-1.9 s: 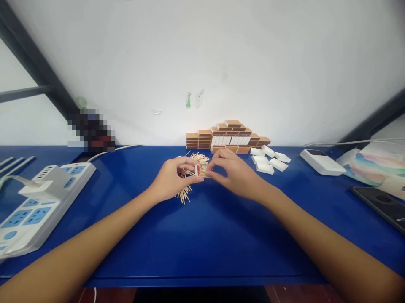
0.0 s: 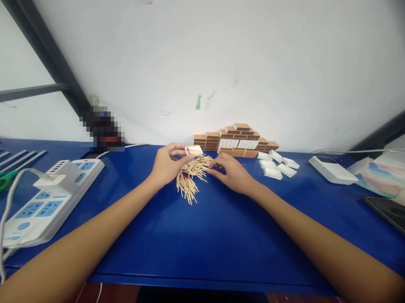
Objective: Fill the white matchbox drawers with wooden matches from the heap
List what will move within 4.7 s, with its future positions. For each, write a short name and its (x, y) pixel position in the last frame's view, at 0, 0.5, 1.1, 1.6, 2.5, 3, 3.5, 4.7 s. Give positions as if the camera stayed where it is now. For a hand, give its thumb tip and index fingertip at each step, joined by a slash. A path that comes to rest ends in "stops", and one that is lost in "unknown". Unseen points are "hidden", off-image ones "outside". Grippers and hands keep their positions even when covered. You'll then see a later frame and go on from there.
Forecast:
white matchbox drawer: (194, 151) (199, 158) (209, 168) (201, 160) (192, 151) (193, 155) (194, 155) (201, 156)
wooden match: (208, 168) (217, 168) (213, 164) hidden hidden hidden hidden hidden
left hand: (197, 157)/(190, 150) (200, 165)/(195, 156) (210, 175)/(205, 164) (202, 165)/(196, 157) (194, 155)/(188, 149) (196, 159)/(190, 152) (197, 159)/(191, 152) (198, 160)/(195, 153)
right hand: (210, 170)/(212, 170) (222, 167)/(225, 170) (219, 166)/(217, 168) (216, 173)/(219, 176) (205, 169)/(209, 170) (217, 168)/(219, 171) (210, 170)/(213, 171) (213, 166)/(216, 168)

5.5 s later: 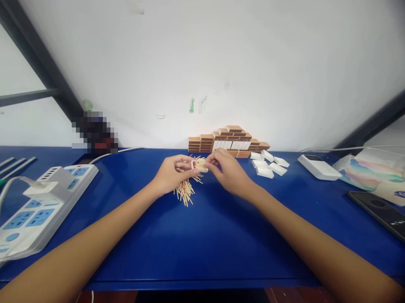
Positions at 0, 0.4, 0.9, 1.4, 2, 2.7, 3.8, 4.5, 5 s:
white matchbox drawer: (199, 165) (186, 151) (187, 154) (189, 153) (190, 154) (192, 157) (194, 159) (205, 170) (207, 171)
left hand: (200, 171)/(195, 162) (189, 154)/(184, 150) (189, 157)/(184, 151) (192, 159)/(186, 152) (192, 160)/(186, 154) (194, 162)/(188, 155) (196, 165)/(190, 157) (208, 177)/(203, 166) (209, 178)/(204, 166)
right hand: (208, 161)/(209, 164) (208, 163)/(209, 163) (214, 166)/(215, 169) (211, 170)/(214, 172) (212, 172)/(214, 174) (216, 174)/(218, 174) (221, 170)/(223, 173) (212, 169)/(213, 171) (213, 166)/(212, 167)

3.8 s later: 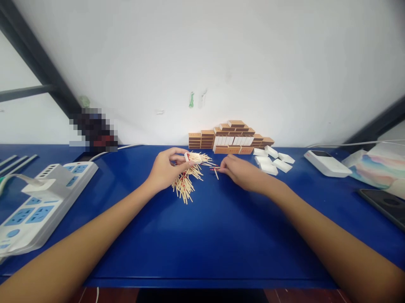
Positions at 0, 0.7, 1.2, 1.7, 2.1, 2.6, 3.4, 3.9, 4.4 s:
white matchbox drawer: (194, 157) (205, 169) (207, 170) (205, 164) (206, 166) (208, 169) (208, 169) (209, 172) (209, 173)
left hand: (196, 164)/(189, 156) (208, 176)/(202, 165) (209, 177)/(204, 165) (207, 171)/(201, 161) (207, 173)/(201, 162) (208, 176)/(203, 164) (208, 175)/(202, 164) (210, 178)/(205, 167) (210, 178)/(205, 168)
right hand: (222, 168)/(224, 172) (212, 167)/(213, 170) (213, 165)/(212, 165) (218, 162)/(216, 163) (218, 163)/(219, 166) (214, 167)/(216, 169) (214, 176)/(210, 173) (214, 168)/(212, 169) (215, 169)/(216, 171)

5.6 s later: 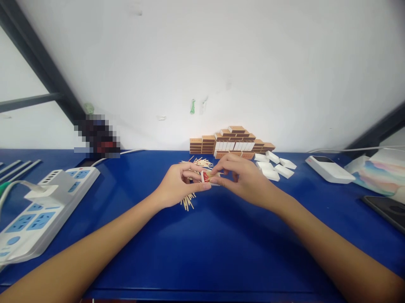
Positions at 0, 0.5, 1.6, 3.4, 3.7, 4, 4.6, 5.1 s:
white matchbox drawer: (210, 178) (210, 177) (210, 174) (205, 169) (202, 164) stops
left hand: (212, 186)/(206, 172) (212, 184)/(205, 171) (213, 183)/(206, 171) (206, 176)/(200, 166) (203, 172)/(196, 163) (203, 173)/(195, 162) (204, 174)/(197, 165) (204, 174)/(197, 165)

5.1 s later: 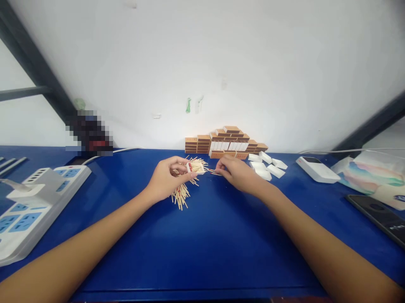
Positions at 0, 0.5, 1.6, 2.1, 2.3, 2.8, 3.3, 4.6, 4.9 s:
white matchbox drawer: (196, 167) (195, 168) (202, 177) (200, 169) (199, 171) (204, 176) (200, 172) (202, 175) (202, 177)
small bunch of wooden matches: (213, 172) (212, 173) (204, 174) hidden hidden hidden hidden hidden hidden
left hand: (197, 174)/(191, 166) (197, 173)/(190, 165) (202, 185)/(200, 171) (200, 177)/(195, 166) (200, 180)/(195, 168) (203, 187)/(199, 172) (201, 183)/(196, 170) (202, 186)/(197, 171) (202, 187)/(198, 172)
right hand: (218, 169)/(220, 171) (217, 174)/(220, 175) (206, 174)/(209, 177) (207, 178)/(204, 177) (207, 175)/(205, 175) (206, 179)/(206, 180) (208, 176)/(209, 176) (206, 177)/(206, 182) (206, 179)/(202, 182)

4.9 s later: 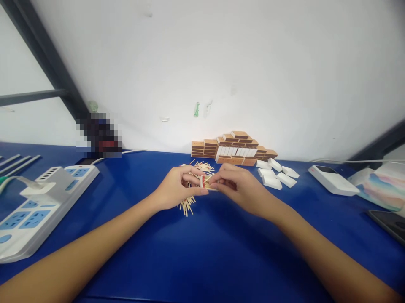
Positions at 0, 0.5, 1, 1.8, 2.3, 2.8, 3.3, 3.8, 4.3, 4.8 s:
white matchbox drawer: (209, 183) (210, 185) (212, 188) (203, 169) (201, 169) (209, 181) (211, 184) (211, 181) (208, 174) (208, 176)
wooden match: hidden hidden hidden (199, 197) (204, 192) (209, 179) (211, 175) (213, 172) (215, 168) (209, 173)
left hand: (209, 193)/(205, 177) (209, 195)/(204, 179) (211, 196)/(209, 180) (203, 176)/(197, 165) (203, 177)/(195, 166) (211, 190)/(206, 175) (212, 196)/(207, 179) (212, 189)/(205, 176) (207, 180)/(203, 170) (210, 184)/(204, 171)
right hand: (213, 185)/(209, 187) (212, 186)/(212, 191) (215, 179)/(208, 174) (206, 197)/(205, 197) (209, 193)/(210, 196) (214, 181)/(203, 181) (212, 183)/(211, 190) (218, 175)/(208, 173) (221, 164)/(219, 166) (214, 176)/(212, 177)

